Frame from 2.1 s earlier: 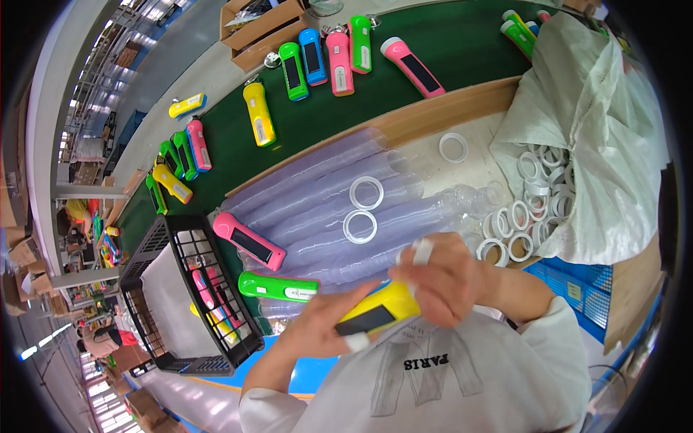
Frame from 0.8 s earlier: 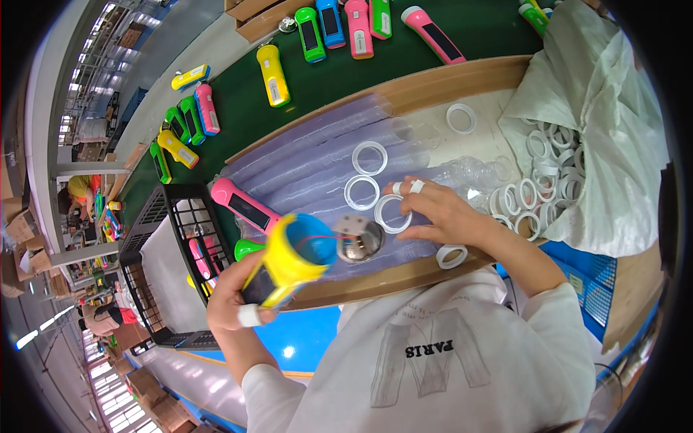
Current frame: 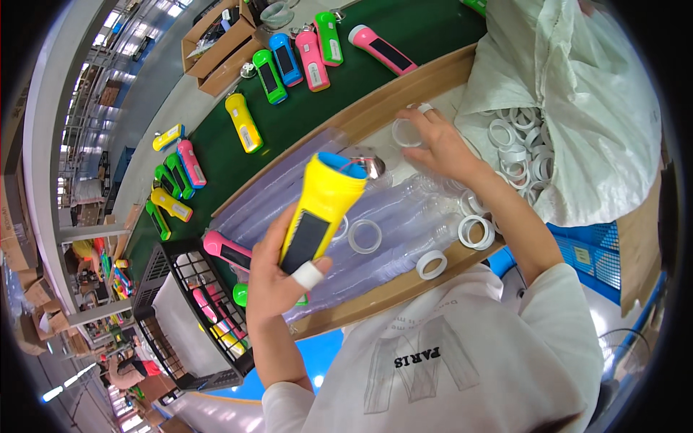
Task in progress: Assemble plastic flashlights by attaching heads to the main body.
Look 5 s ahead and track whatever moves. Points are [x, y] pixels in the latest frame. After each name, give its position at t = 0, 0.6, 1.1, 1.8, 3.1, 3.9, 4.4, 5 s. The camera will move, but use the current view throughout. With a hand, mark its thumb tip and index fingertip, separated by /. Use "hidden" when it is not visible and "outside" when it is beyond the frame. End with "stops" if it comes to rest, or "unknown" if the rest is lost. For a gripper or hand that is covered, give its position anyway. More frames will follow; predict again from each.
yellow and blue flashlight: [319, 214] [349, 200] [389, 232] [380, 231] [390, 228] [394, 217] [415, 272] [378, 233]
white plastic ring: [408, 131] [423, 162] [472, 198] hidden [422, 176] [414, 170] [430, 207] [391, 171]
left hand: [332, 262]/[301, 202] [326, 240]/[336, 177] [368, 265]/[382, 212] [370, 268]/[370, 207] [401, 255]/[392, 218] [415, 253]/[399, 222] [392, 329]/[436, 296] [368, 258]/[396, 225]
right hand: [413, 150]/[402, 114] [416, 196]/[405, 148] [432, 247]/[410, 190] [415, 176]/[390, 189] [439, 161]/[402, 149] [425, 166]/[410, 153] [469, 205]/[440, 203] [432, 160]/[396, 151]

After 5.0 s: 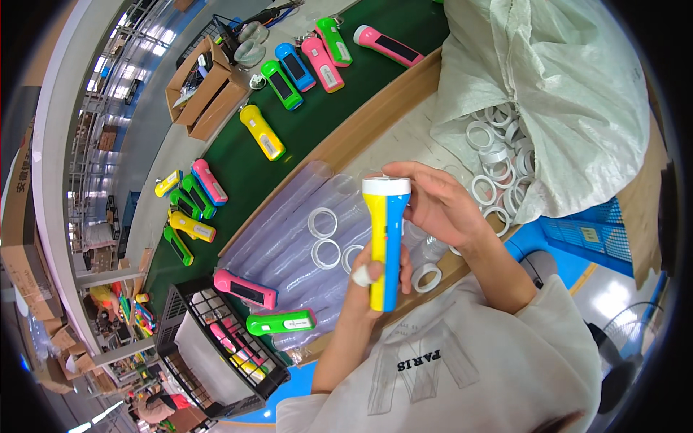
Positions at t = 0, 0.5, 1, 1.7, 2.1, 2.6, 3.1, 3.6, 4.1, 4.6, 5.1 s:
yellow and blue flashlight: [386, 242] [370, 223] [415, 224] [398, 245] [383, 251] [367, 121] outside hidden hidden hidden hidden
green and pink flashlight: [335, 41] [335, 41] [335, 41] [335, 41] [335, 41] [335, 41] [349, 10] [262, 92] [210, 235] [270, 266] [293, 293]
pink and yellow flashlight: [323, 63] [323, 63] [323, 63] [323, 63] [323, 63] [323, 63] [323, 63] [245, 93] [253, 126] stops
blue and green flashlight: [295, 66] [295, 66] [295, 66] [295, 66] [295, 66] [295, 66] [295, 66] [225, 93] stops
white plastic ring: [387, 185] [382, 162] [424, 175] [410, 203] [388, 194] [372, 61] outside hidden hidden hidden hidden
white plastic ring: [322, 223] [322, 223] [322, 223] [322, 223] [322, 223] [322, 223] [322, 223] [322, 223] [302, 230] [344, 212] [362, 230]
yellow and green flashlight: [262, 132] [262, 132] [262, 132] [262, 132] [262, 132] [262, 132] [262, 132] [221, 157] [228, 172] stops
left hand: [377, 263]/[400, 232] [342, 225]/[398, 222] [436, 269]/[422, 240] [409, 285]/[387, 254] [373, 290]/[392, 253] [358, 123]/[367, 133] [358, 43]/[352, 36] [261, 132]/[266, 114] [238, 276]/[232, 250] [272, 320]/[282, 300] [274, 342]/[274, 299]
right hand: [419, 170]/[388, 167] [418, 159]/[395, 146] [430, 169]/[416, 150] [400, 222]/[413, 211] [392, 236]/[377, 182] [431, 186]/[434, 154] [473, 157]/[475, 141] [438, 170]/[428, 153] [325, 245]/[293, 214] [355, 234]/[336, 181] [376, 255]/[355, 211]

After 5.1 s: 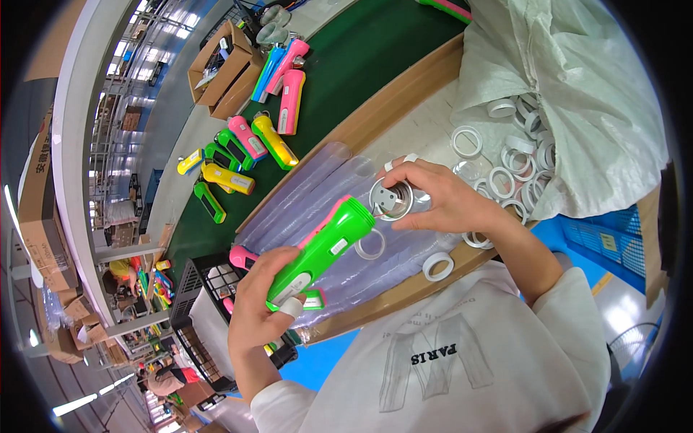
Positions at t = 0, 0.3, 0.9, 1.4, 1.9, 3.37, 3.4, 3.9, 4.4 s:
green and pink flashlight: [322, 251] [356, 243] [374, 219] [378, 217] [371, 219] [410, 228] [410, 228] [419, 225] [411, 223]
white plastic ring: [391, 199] [408, 216] [414, 200] [407, 180] hidden [423, 189] [423, 189] [423, 181] [421, 183]
left hand: [297, 303]/[302, 260] [308, 286]/[323, 250] [342, 252]/[355, 220] [362, 244]/[349, 216] [365, 258]/[363, 223] [428, 268]/[412, 240] [426, 261]/[407, 234] [440, 277]/[422, 242] [425, 259]/[401, 224]
right hand: [402, 227]/[385, 183] [406, 240]/[381, 194] [390, 169]/[374, 183] [390, 143]/[370, 171] [387, 156]/[378, 180] [415, 196]/[427, 191] [412, 196]/[425, 190] [423, 182]/[415, 170] [411, 182]/[423, 177]

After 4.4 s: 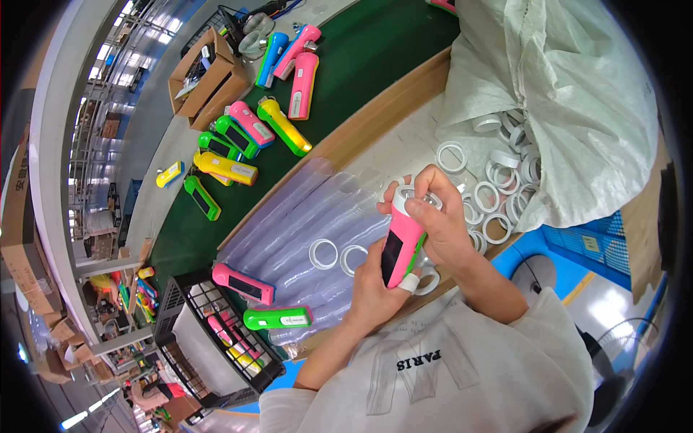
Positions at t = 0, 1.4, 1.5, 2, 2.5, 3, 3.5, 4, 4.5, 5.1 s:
green and pink flashlight: [404, 238] [431, 144] [434, 163] [431, 187] [403, 186] [374, 149] [385, 38] [423, 54] [449, 146] [392, 43]
white plastic ring: [416, 200] [438, 103] [436, 111] [436, 128] [406, 140] [373, 101] [391, 5] [426, 20] [459, 88] [399, 10]
left hand: [417, 271]/[392, 239] [433, 203]/[401, 143] [443, 217]/[411, 164] [437, 238]/[423, 199] [421, 226]/[402, 211] [404, 177]/[383, 163] [381, 65]/[381, 60] [410, 117]/[405, 95] [429, 200]/[428, 170] [386, 67]/[375, 60]
right hand: [407, 201]/[417, 195] [455, 85]/[414, 91] [458, 81]/[408, 95] [444, 104]/[400, 113] [393, 138]/[382, 125] [414, 125]/[397, 114] [397, 163]/[397, 154] [401, 167]/[401, 160] [418, 144]/[409, 132] [410, 142]/[406, 145]

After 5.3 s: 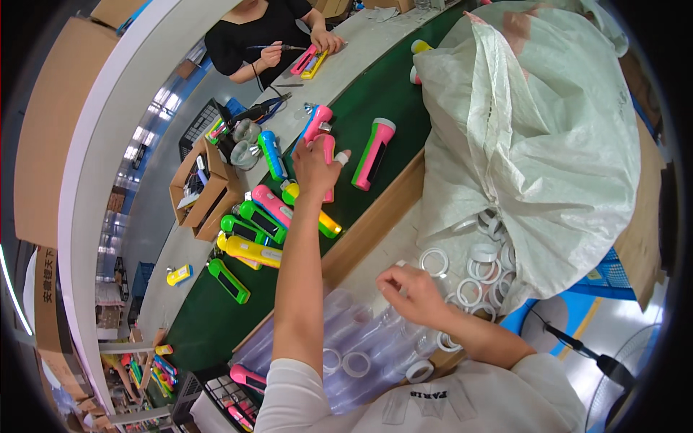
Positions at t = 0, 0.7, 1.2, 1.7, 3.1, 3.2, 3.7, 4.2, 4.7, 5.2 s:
pink and yellow flashlight: [326, 162] [316, 219] [257, 292] [273, 355] [390, 414] [366, 392] [355, 351] [363, 375] [362, 377] [380, 350]
white plastic ring: [356, 364] [356, 364] [360, 361] [354, 325] [401, 366] [404, 370] [395, 319] [406, 349] [391, 344] [394, 306]
yellow and green flashlight: [312, 210] [278, 228] [229, 326] [248, 300] stops
pink and blue flashlight: [315, 123] [308, 168] [249, 267] [271, 311] stops
pink flashlight with blue underside: [273, 206] [263, 216] [232, 267] [260, 239] stops
left hand: [346, 155]/[324, 139] [328, 214]/[315, 183] [265, 302]/[250, 275] [289, 354]/[254, 313] [391, 416]/[378, 392] [384, 390]/[369, 376] [367, 349]/[359, 328] [379, 374]/[374, 350] [378, 378]/[361, 356] [402, 353]/[380, 331]
right hand: [382, 287]/[383, 281] [384, 293]/[384, 291] [371, 374]/[345, 352] [360, 345]/[339, 314] outside/[377, 417] [391, 393]/[372, 370] [370, 303]/[359, 319] [378, 343]/[367, 349] [368, 342]/[351, 335] [393, 298]/[365, 304]

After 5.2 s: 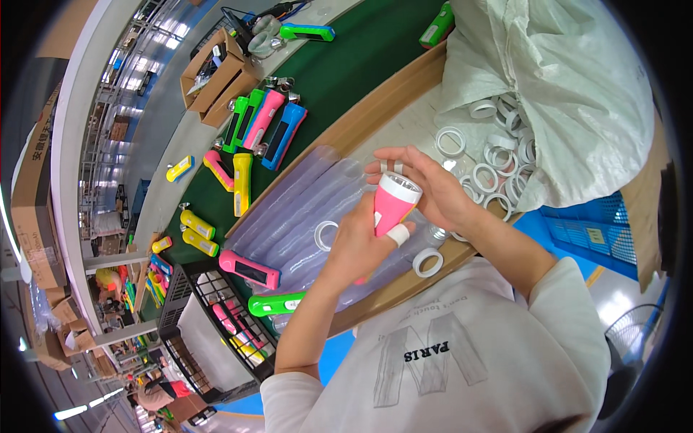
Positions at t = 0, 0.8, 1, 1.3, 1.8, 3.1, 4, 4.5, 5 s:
pink and yellow flashlight: [387, 220] [367, 178] [359, 106] [366, 78] [358, 75] [402, 135] [393, 146] [405, 129] [399, 48]
white plastic ring: [401, 187] [379, 140] [368, 73] [391, 60] [374, 74] [409, 119] [401, 123] [419, 108] [416, 26]
left hand: [409, 228]/[386, 200] [343, 179]/[373, 185] [343, 106]/[359, 119] [349, 67]/[346, 65] [338, 31]/[325, 19] [412, 193]/[402, 168] [407, 196]/[385, 160] [403, 170]/[380, 123] [326, 63]/[305, 42]
right hand: [407, 149]/[375, 159] [416, 139]/[403, 139] [415, 138]/[411, 131] [416, 137]/[420, 127] [396, 189]/[390, 178] [419, 82]/[407, 73] [438, 81]/[406, 77] [437, 84]/[418, 77] [378, 147]/[377, 135]

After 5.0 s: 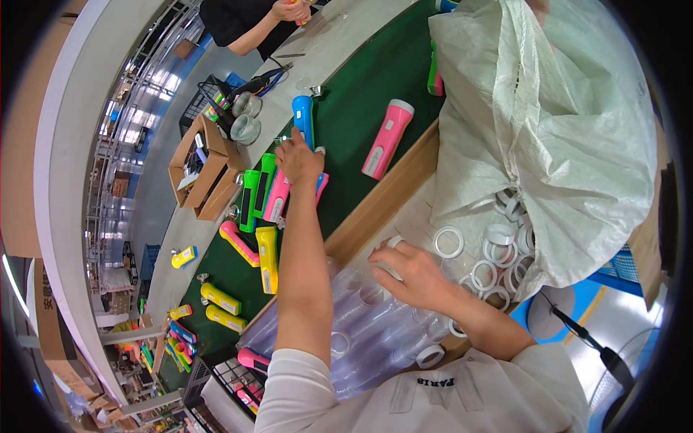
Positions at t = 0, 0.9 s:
blue and green flashlight: [303, 121] [266, 364]
left hand: [317, 147]/[292, 126] [256, 404]/[250, 376]
right hand: [378, 267]/[377, 254] [354, 347]/[325, 326]

